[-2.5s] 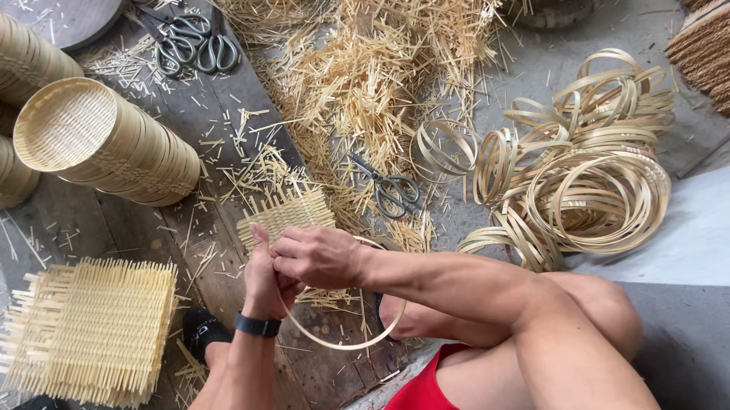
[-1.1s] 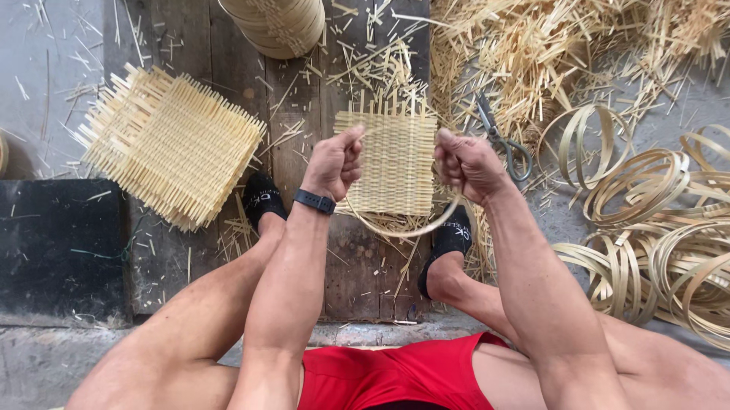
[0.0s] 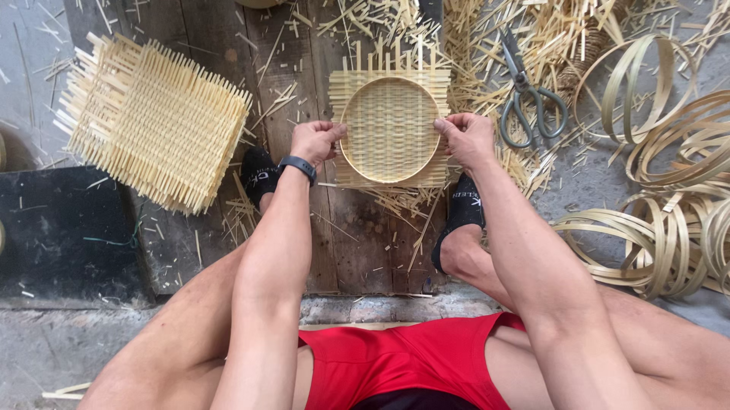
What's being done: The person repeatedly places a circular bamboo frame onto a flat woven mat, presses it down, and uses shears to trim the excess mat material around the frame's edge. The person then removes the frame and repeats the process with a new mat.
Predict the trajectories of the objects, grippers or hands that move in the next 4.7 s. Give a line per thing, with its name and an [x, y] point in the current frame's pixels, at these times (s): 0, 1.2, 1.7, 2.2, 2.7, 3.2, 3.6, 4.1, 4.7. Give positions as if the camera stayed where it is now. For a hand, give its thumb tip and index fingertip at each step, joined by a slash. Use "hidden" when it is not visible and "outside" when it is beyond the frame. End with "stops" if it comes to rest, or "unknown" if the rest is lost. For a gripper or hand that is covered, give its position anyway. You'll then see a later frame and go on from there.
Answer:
bamboo hoop: [390, 130] [390, 127] [394, 129] [408, 128] [397, 141] [394, 134] [403, 131] [406, 138] [407, 138]
woven bamboo mat: [390, 128] [390, 128] [390, 128] [400, 109] [392, 122] [395, 130] [414, 131] [420, 121] [415, 122]
large metal shears: [525, 91] [525, 91] [525, 91] [525, 91] [525, 91] [525, 91] [525, 91] [517, 122] [474, 147]
left hand: [345, 126]/[341, 129] [346, 130]/[340, 128] [351, 132]/[343, 129] [397, 84]/[395, 83] [392, 85]/[390, 88] [402, 115]/[380, 83] [401, 168]/[418, 152] [431, 156]/[418, 107] [439, 146]/[397, 101]
right hand: [436, 122]/[445, 123] [437, 114]/[440, 114] [440, 115]/[445, 110] [376, 171]/[369, 135] [407, 88]/[407, 89] [522, 55]/[520, 60] [529, 129]/[534, 120] [513, 156]/[523, 148] [473, 164]/[500, 155]

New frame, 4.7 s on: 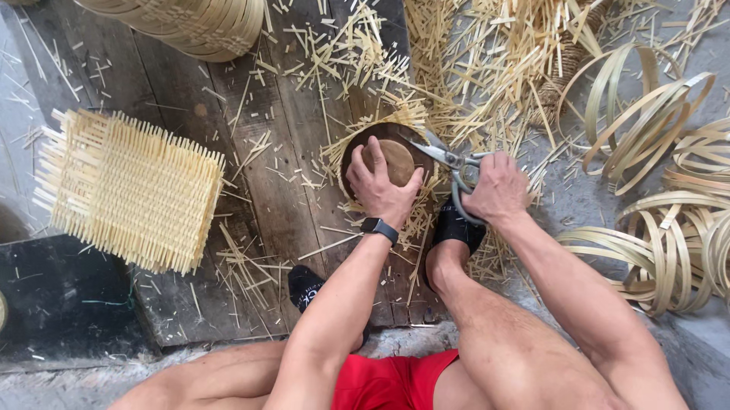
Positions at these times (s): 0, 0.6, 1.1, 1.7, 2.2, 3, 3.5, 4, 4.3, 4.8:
large metal shears: [459, 166] [459, 149] [453, 148] [457, 145] [458, 145] [447, 141] [447, 139] [447, 137] [445, 136] [453, 144]
left hand: [422, 171]/[372, 134] [418, 187]/[390, 135] [411, 195]/[396, 138] [411, 199]/[405, 143] [392, 216]/[415, 166] [402, 202]/[394, 150] [403, 203]/[384, 148] [395, 202]/[389, 147] [389, 208]/[390, 150] [389, 211]/[405, 162]
right hand: [461, 182]/[487, 170] [471, 162]/[493, 151] [469, 158]/[492, 148] [480, 148]/[492, 142] [475, 149]/[491, 142] [473, 142]/[486, 141] [472, 141]/[488, 140] [468, 142]/[490, 135] [469, 136]/[484, 137] [477, 148]/[492, 145]

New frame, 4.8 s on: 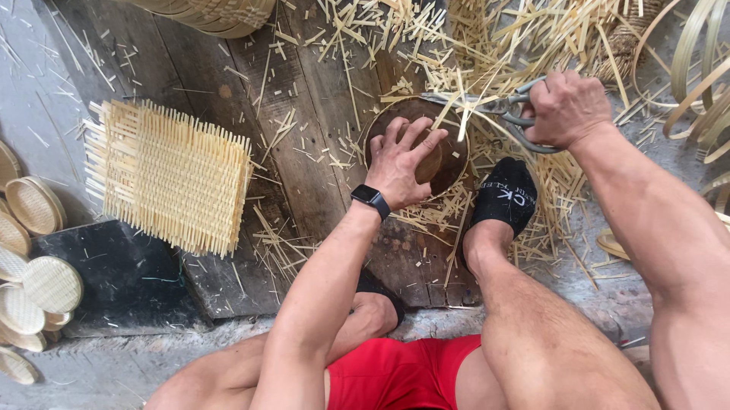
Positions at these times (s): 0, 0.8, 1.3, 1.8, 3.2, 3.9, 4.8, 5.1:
bamboo hoop: [416, 148] [415, 154] [417, 156] [423, 157] [410, 146] [374, 131] outside hidden
woven bamboo mat: [416, 148] [415, 154] [417, 156] [423, 157] [410, 146] [374, 131] outside hidden
round dark wooden mold: [416, 149] [416, 155] [419, 159] [419, 159] [413, 144] [487, 139] [483, 158] [482, 159]
large metal shears: [500, 107] [485, 111] [560, 43] stops
left hand: [425, 187]/[443, 132] [404, 194]/[446, 154] [410, 101]/[402, 102] [430, 96]/[419, 97] [375, 157]/[377, 153] [319, 104]/[329, 136] outside outside
right hand: [528, 110]/[548, 104] [513, 115]/[536, 111] [495, 132]/[502, 124] [467, 141]/[472, 141] [433, 175]/[468, 110] [526, 143]/[477, 131] [508, 154]/[485, 150] [508, 156]/[485, 152]

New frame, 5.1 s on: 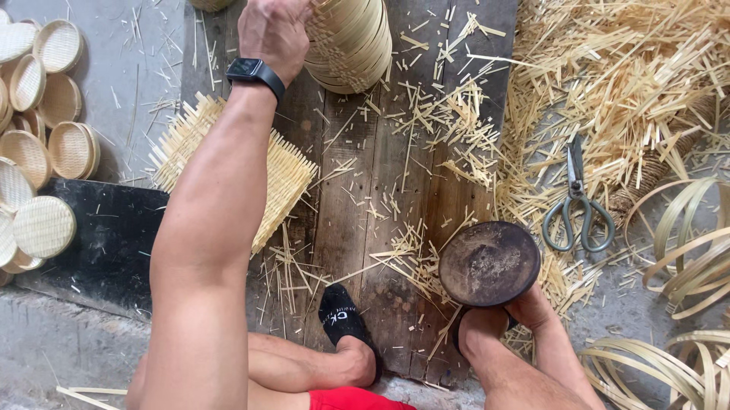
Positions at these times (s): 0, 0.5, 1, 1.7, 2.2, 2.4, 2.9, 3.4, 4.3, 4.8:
round dark wooden mold: [489, 264] [485, 262] [452, 222] [434, 211] [434, 211] [434, 211] hidden hidden hidden hidden
woven bamboo mat: [237, 173] [237, 173] [237, 166] [241, 163] [220, 151] [280, 154] [437, 219] [434, 222] [437, 235] [437, 235]
bamboo hoop: hidden hidden hidden hidden hidden hidden hidden hidden [713, 274] [626, 240]
left hand: [303, 5]/[304, 10] [311, 14]/[309, 8] [297, 210]/[261, 159] [293, 209]/[262, 164] [232, 178]/[236, 155] [258, 182]/[265, 171] [410, 242]/[403, 219] [388, 218]/[382, 209] [349, 196]/[328, 177] [475, 214]/[513, 222]
right hand: [513, 269]/[492, 260] [504, 266]/[486, 258] [488, 241]/[477, 237] [477, 250]/[472, 244] [479, 249]/[474, 244] [495, 243]/[483, 241] [478, 230]/[484, 223] [476, 233]/[486, 227] [708, 294]/[716, 296] outside/[706, 326]

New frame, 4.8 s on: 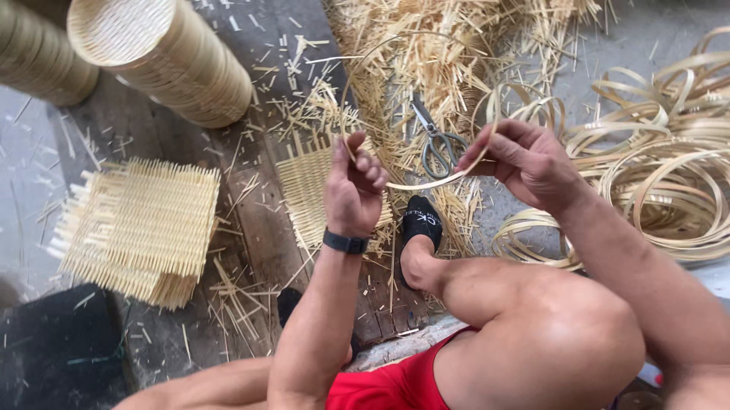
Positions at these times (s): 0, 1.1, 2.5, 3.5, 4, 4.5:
bamboo hoop: [420, 109] [320, 164] [343, 172] [338, 177] [329, 169] [342, 190]
left hand: [334, 144]/[362, 139] [259, 157]/[280, 156] [265, 142]/[283, 160] [269, 155]/[283, 171] [271, 164]/[282, 170] [303, 199]/[298, 198]
right hand: [497, 134]/[480, 136] [343, 206]/[339, 188] [395, 103]/[376, 125] [392, 124]/[393, 155] [375, 147]/[373, 140] [378, 174]/[379, 166]

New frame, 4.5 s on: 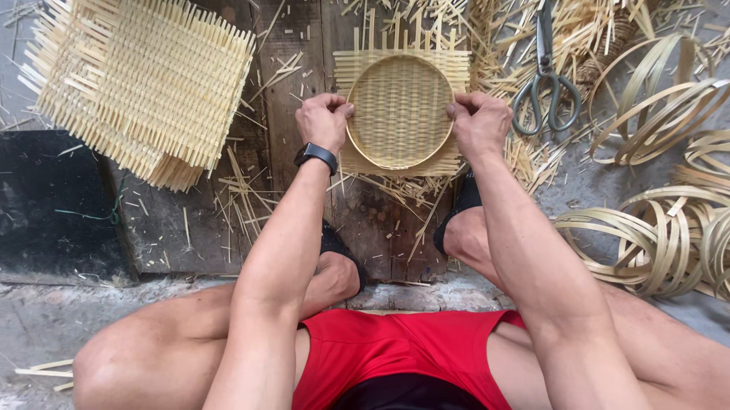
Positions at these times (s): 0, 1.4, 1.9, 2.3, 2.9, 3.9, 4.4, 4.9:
round dark wooden mold: hidden hidden hidden hidden hidden [394, 118] [405, 117] [410, 126]
large metal shears: [544, 73] [544, 73] [544, 73] [544, 73] [544, 73] [533, 107] [480, 121] [472, 112]
woven bamboo mat: [400, 110] [418, 102] [418, 107] [407, 119] [434, 100] [401, 103] [414, 105] [420, 118]
bamboo hoop: [400, 112] [410, 113] [415, 119] [406, 131] [424, 92] [394, 118] [405, 117] [410, 126]
left hand: [349, 106]/[342, 102] [403, 65]/[407, 48] [409, 62]/[408, 65] [406, 69]/[402, 75] [417, 89]/[417, 52] [417, 150]/[406, 85] [425, 157]/[412, 87] [407, 167]/[420, 98]
right hand: [453, 106]/[457, 95] [394, 165]/[389, 102] [388, 159]/[381, 118] [420, 71]/[425, 90] [703, 117]/[727, 115] [515, 144]/[522, 144] [476, 146]/[506, 128] [489, 127]/[507, 124]

